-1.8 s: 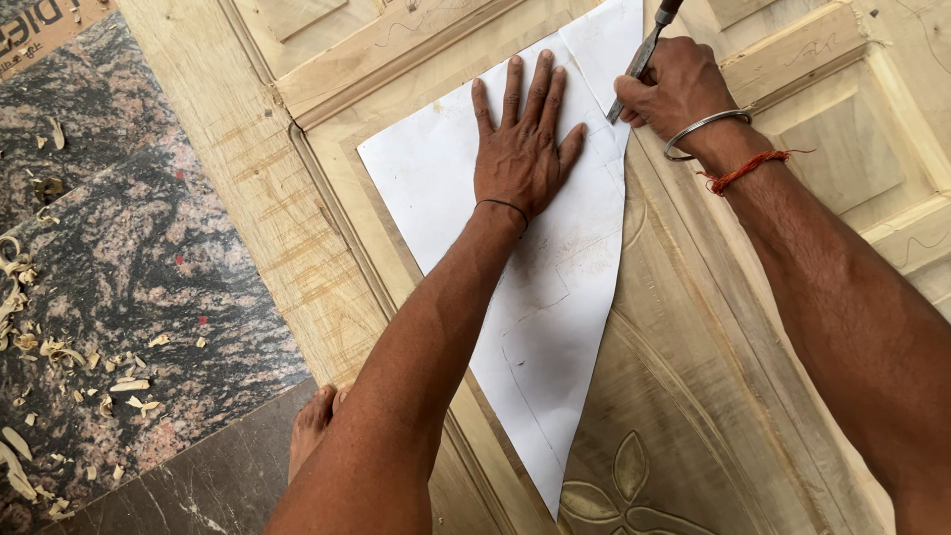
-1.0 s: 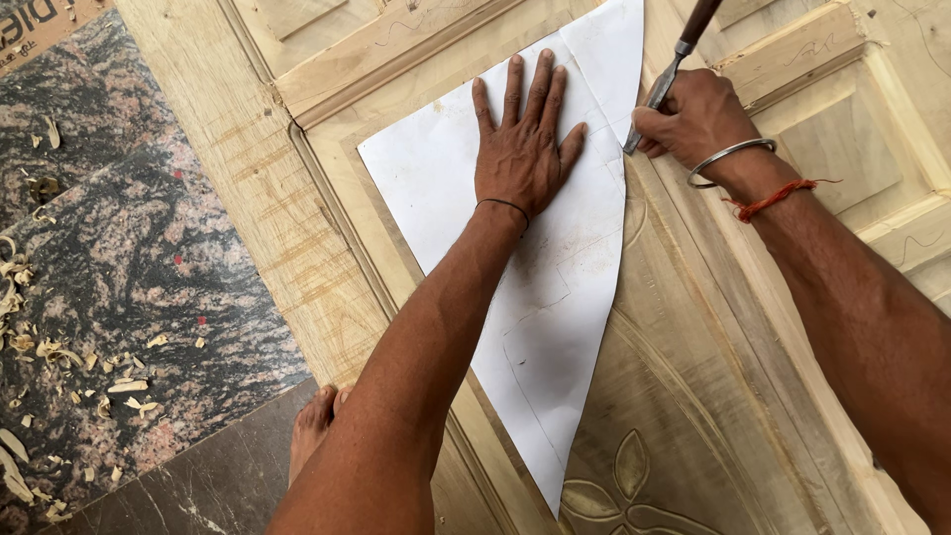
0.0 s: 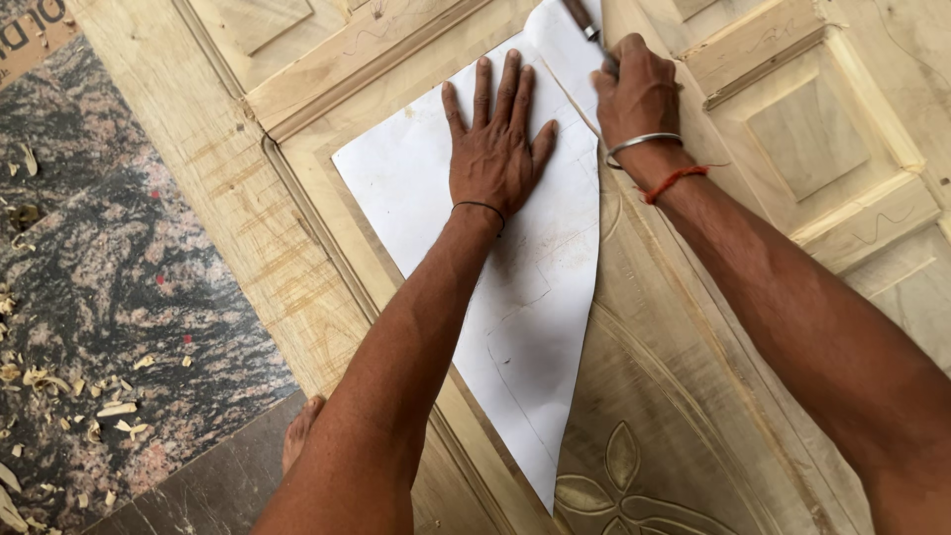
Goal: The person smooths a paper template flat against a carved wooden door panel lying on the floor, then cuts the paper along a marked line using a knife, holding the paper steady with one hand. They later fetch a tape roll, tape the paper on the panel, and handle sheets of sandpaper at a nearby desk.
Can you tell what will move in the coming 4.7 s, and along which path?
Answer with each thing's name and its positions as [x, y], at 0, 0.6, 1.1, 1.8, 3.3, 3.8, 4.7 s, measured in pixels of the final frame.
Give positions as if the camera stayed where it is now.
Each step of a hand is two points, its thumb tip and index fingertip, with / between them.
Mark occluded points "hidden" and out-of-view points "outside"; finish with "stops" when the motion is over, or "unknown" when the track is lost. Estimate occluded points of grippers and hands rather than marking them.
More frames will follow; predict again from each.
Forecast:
wooden-handled chisel: [593, 36] [720, 60] [667, 186] [633, 198] [684, 128] [693, 130] [682, 138]
triangular white paper piece: [565, 48] [679, 66] [642, 197] [630, 196] [626, 189] stops
left hand: [553, 124]/[527, 66] [555, 124]/[529, 65] [553, 122]/[528, 64] [554, 123]/[528, 65] [562, 124]/[529, 64] [578, 143]/[534, 70] [574, 141]/[536, 69]
right hand: [595, 74]/[612, 74] [699, 109]/[706, 112] [654, 234]/[662, 240] [628, 235]/[635, 250] [652, 183]/[670, 196] [649, 190]/[676, 193] [644, 189]/[673, 199]

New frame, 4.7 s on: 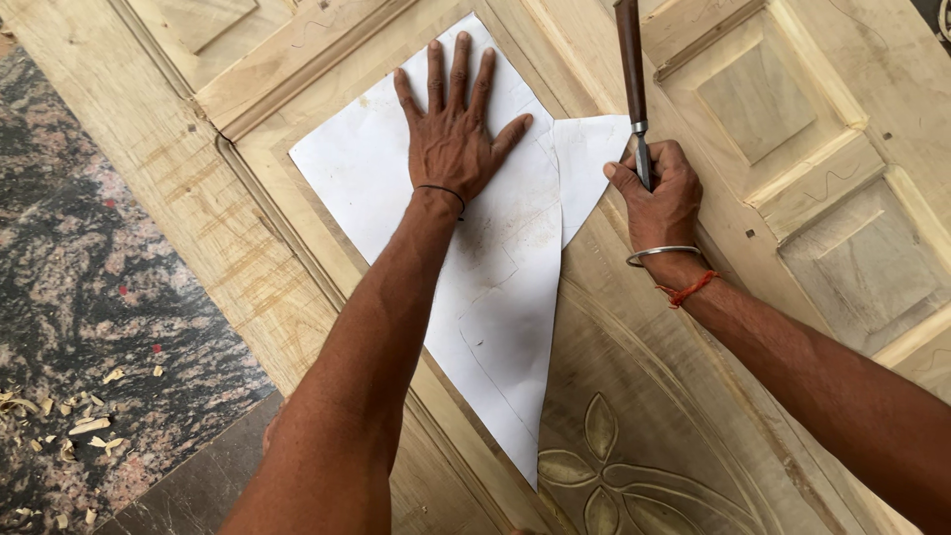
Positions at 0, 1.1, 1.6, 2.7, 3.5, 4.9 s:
wooden-handled chisel: [637, 111] [572, 171] [572, 169] [738, 55] [648, 55] [638, 54]
left hand: [534, 121]/[491, 52] [531, 121]/[491, 55] [527, 119]/[491, 87] [563, 150]/[522, 83] stops
right hand: [605, 164]/[634, 172] [566, 194]/[555, 217] [564, 194]/[554, 212] [715, 67]/[685, 66] [593, 69]/[588, 96] [584, 74]/[580, 94]

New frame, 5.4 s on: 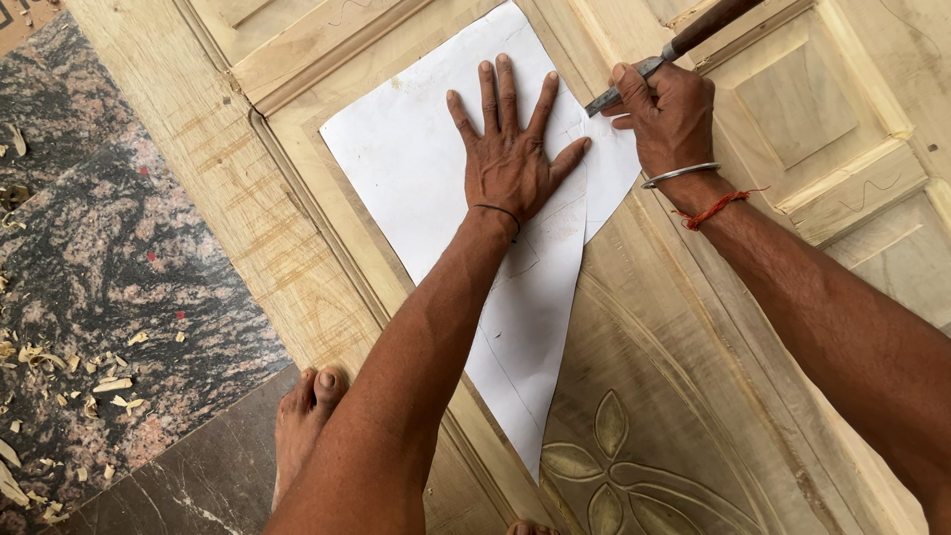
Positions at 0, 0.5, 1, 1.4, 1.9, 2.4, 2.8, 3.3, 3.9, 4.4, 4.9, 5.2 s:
wooden-handled chisel: [675, 49] [654, 46] [637, 43] [642, 42] [641, 40] [663, 46] [651, 44] [636, 42] [653, 44] [651, 48] stops
right hand: [618, 67]/[612, 83] [607, 63]/[607, 92] [598, 65]/[609, 108] [604, 65]/[611, 99] [601, 64]/[606, 95] [610, 66]/[610, 98] [605, 65]/[609, 96] [598, 68]/[610, 102] [612, 67]/[615, 98] [605, 74]/[611, 104] [606, 73]/[614, 113] [607, 77]/[615, 114]

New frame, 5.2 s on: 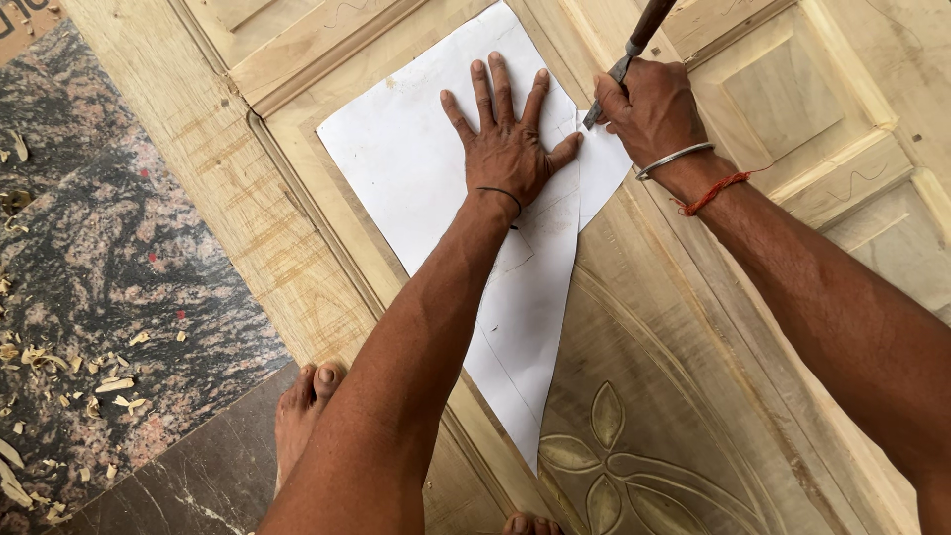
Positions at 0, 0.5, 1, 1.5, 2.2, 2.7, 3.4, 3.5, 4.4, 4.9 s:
wooden-handled chisel: [635, 48] [642, 54] [652, 58] [654, 65] [648, 65] [672, 86] [673, 43] [650, 38] [624, 38] [630, 42]
right hand: [597, 74]/[606, 110] [603, 82]/[615, 121] [609, 84]/[614, 116] [608, 91]/[615, 118] [605, 98]/[620, 131] [626, 132]/[648, 163] [628, 65]/[622, 92] [606, 63]/[608, 90] [589, 64]/[602, 100] [599, 75]/[618, 115]

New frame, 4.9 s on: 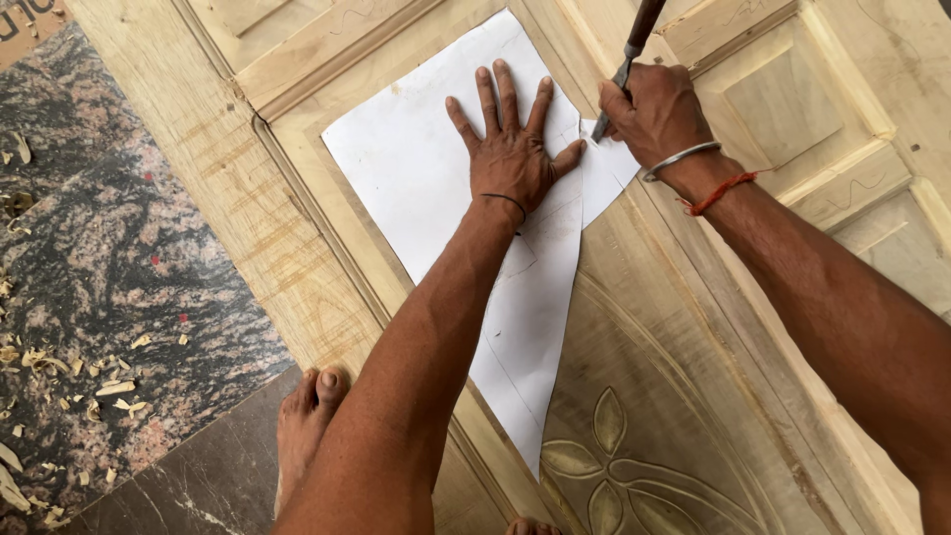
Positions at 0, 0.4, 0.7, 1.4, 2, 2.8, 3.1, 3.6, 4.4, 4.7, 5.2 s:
wooden-handled chisel: [633, 51] [655, 35] [636, 44] [636, 48] [620, 45] [598, 107] [585, 108] [632, 66] [597, 104] [587, 106] [589, 101]
small white paper scrap: hidden [622, 154] [622, 154] [616, 158] [616, 151] [608, 156] [617, 153] [645, 125] [690, 102] stops
left hand: [589, 148]/[547, 79] [589, 148]/[548, 81] [589, 147]/[547, 81] [589, 148]/[547, 81] [581, 148]/[540, 81] [568, 148]/[534, 76] [566, 159]/[534, 95] [585, 148]/[545, 85] [586, 140]/[545, 80] [578, 133]/[545, 80] [569, 132]/[543, 79]
right hand: [602, 82]/[620, 122] [615, 62]/[617, 91] [595, 71]/[602, 101] [603, 74]/[612, 115] [638, 91]/[635, 98] [591, 145]/[617, 136] [581, 134]/[591, 104] [632, 100]/[652, 81] [596, 134]/[598, 124] [586, 135]/[593, 119] [580, 131]/[593, 124]

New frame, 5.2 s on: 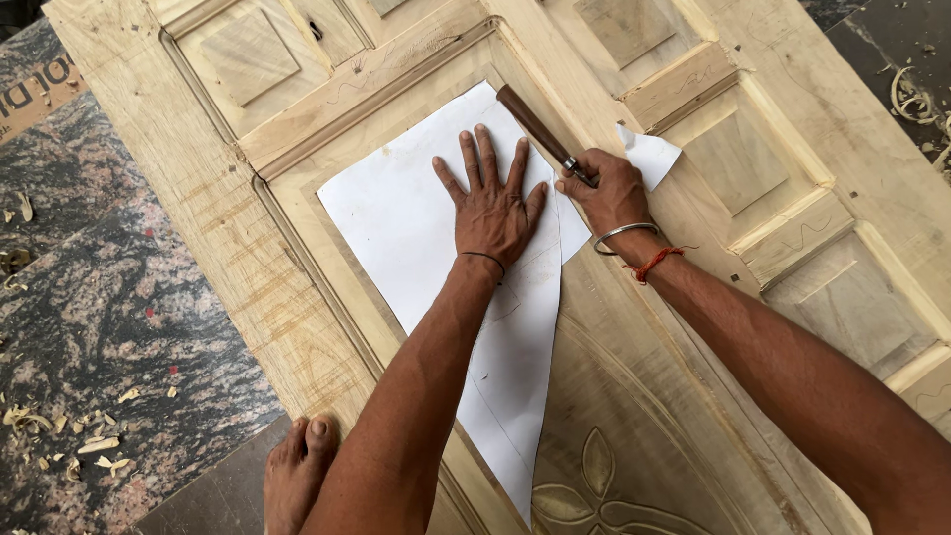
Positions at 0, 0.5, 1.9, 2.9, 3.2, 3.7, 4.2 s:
wooden-handled chisel: [563, 158] [554, 154] [646, 234] [654, 249] stops
left hand: [546, 185]/[521, 139] [548, 187]/[523, 140] [486, 192]/[477, 133] [456, 258]/[479, 224] [518, 349]/[538, 304] outside/[393, 493] unknown
right hand: [557, 183]/[567, 177] [554, 182]/[563, 175] [673, 266]/[678, 257] [617, 280]/[615, 268] [555, 314]/[555, 296] outside/[420, 487] unknown

